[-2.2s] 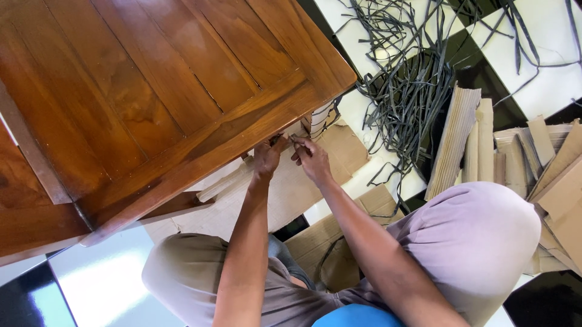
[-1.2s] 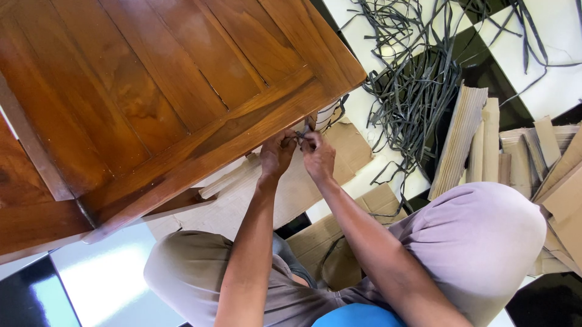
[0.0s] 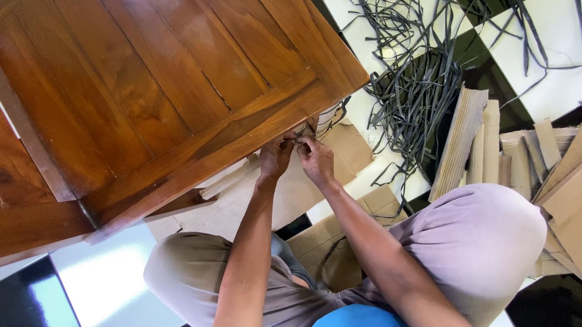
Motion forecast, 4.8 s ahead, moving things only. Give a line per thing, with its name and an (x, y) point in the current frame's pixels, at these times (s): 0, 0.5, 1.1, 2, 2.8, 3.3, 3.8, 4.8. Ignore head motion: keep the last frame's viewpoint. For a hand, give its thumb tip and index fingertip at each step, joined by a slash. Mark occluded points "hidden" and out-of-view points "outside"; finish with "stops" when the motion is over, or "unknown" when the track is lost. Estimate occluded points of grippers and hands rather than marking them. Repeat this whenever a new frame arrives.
left hand: (293, 142)/(296, 138) (292, 141)/(295, 139) (296, 141)/(296, 140) (286, 135)/(282, 139) (288, 133)/(284, 137) (288, 132)/(285, 135) (299, 143)/(290, 132) (333, 186)/(331, 171)
right hand: (302, 147)/(298, 143) (299, 146)/(297, 141) (298, 148)/(297, 142) (301, 156)/(302, 157) (299, 156)/(302, 157) (302, 162)/(304, 162) (321, 176)/(324, 175) (371, 167)/(370, 156)

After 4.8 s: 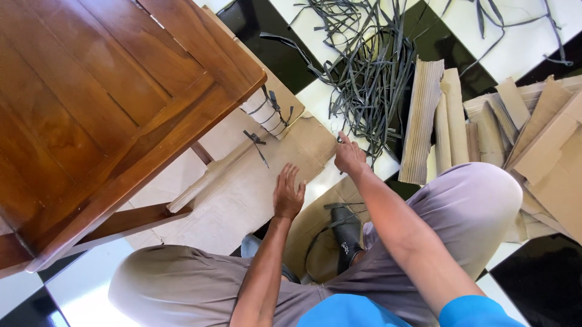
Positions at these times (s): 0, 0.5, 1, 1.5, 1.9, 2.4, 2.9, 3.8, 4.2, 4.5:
black tie strip: (342, 133) (337, 133) (309, 154) (303, 164) (295, 167) (284, 166) (261, 180) stops
left hand: (303, 182)/(298, 167) (300, 183)/(300, 179) (290, 179)/(292, 180) (285, 184)/(286, 184) (300, 200)/(299, 196) (291, 207)/(291, 203) (233, 173)/(232, 163) (230, 162)/(230, 159) (231, 162)/(228, 168) (234, 162)/(233, 171)
right hand: (342, 157)/(340, 146) (328, 159)/(325, 148) (291, 193)/(291, 195) (288, 191)/(288, 189) (292, 172)/(289, 173) (282, 174)/(279, 173) (266, 192)/(261, 186) (255, 167)/(251, 161) (250, 164)/(246, 161) (250, 165)/(246, 160)

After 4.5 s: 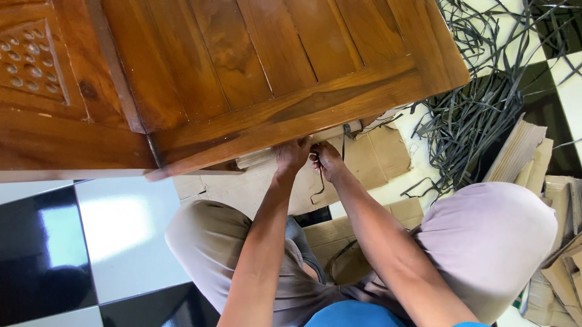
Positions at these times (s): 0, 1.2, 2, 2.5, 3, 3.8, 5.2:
black tie strip: (319, 165) (314, 150) (321, 147) (314, 137) (316, 142) (309, 144) (306, 157)
left hand: (307, 138)/(301, 147) (310, 138)/(307, 138) (309, 143)/(310, 140) (309, 143)/(311, 141) (308, 141)/(306, 135) (308, 139)/(303, 138) (308, 142)/(310, 138)
right hand: (314, 147)/(312, 140) (315, 154)/(308, 155) (314, 129)/(315, 135) (313, 122)/(309, 132) (324, 141)/(318, 152) (309, 147)/(306, 141) (312, 158)/(307, 151)

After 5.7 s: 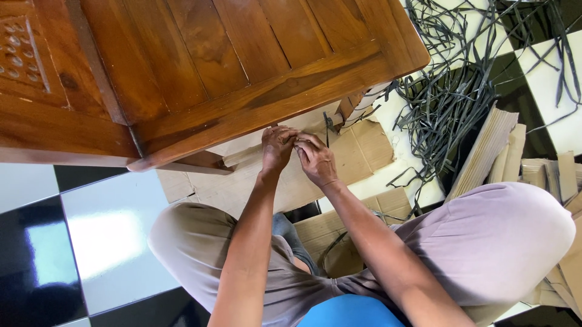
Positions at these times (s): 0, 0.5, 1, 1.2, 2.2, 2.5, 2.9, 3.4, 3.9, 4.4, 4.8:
left hand: (297, 138)/(302, 134) (298, 137)/(300, 134) (296, 137)/(299, 132) (291, 135)/(295, 131) (297, 144)/(293, 145) (294, 136)/(292, 140) (301, 139)/(298, 134) (299, 138)/(297, 136) (288, 132)/(288, 130) (285, 130)/(284, 129) (293, 137)/(290, 135)
right hand: (298, 145)/(295, 146) (302, 137)/(302, 136) (303, 137)/(301, 136) (299, 141)/(299, 138) (301, 140)/(301, 142) (302, 139)/(302, 142) (302, 141)/(301, 142) (303, 141)/(304, 141) (303, 145)/(303, 145) (301, 149)/(300, 150) (299, 147)/(297, 145)

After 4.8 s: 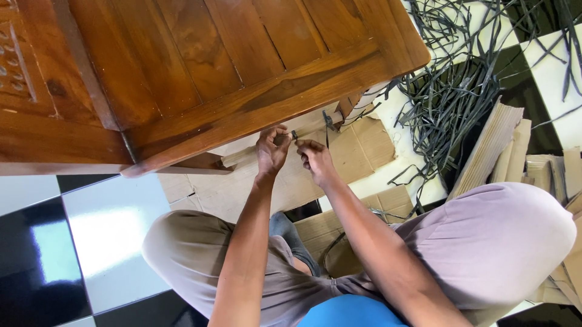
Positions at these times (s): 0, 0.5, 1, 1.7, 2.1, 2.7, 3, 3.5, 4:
right hand: (299, 147)/(297, 145) (298, 144)/(296, 137) (299, 138)/(299, 136) (306, 138)/(304, 134) (301, 139)/(299, 134) stops

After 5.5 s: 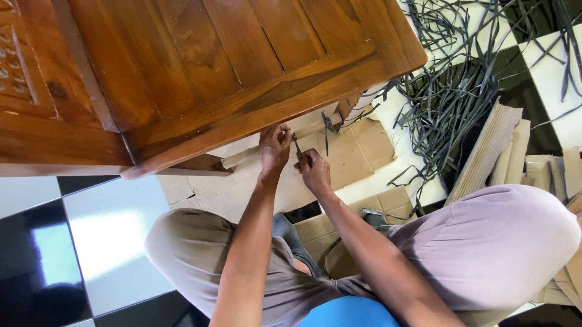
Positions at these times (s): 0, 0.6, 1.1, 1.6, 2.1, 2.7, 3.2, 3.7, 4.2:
black tie strip: (296, 141) (295, 142) (292, 136) (289, 135) (283, 133) stops
black tie strip: hidden hidden hidden hidden hidden hidden (411, 151) (401, 140) (347, 144)
left hand: (291, 132)/(290, 131) (291, 131)/(290, 131) (282, 128)/(283, 123) (283, 126)/(284, 126) (342, 161)/(339, 163) (339, 177)/(335, 179) (336, 173)/(331, 176) (335, 173)/(330, 176) (329, 161)/(328, 167)
right hand: (300, 155)/(298, 161) (300, 158)/(301, 166) (295, 162)/(295, 165) (305, 163)/(304, 165) (347, 150)/(346, 153) (402, 160)/(403, 155) (398, 163)/(401, 157) (388, 166)/(392, 154) (323, 177)/(322, 177)

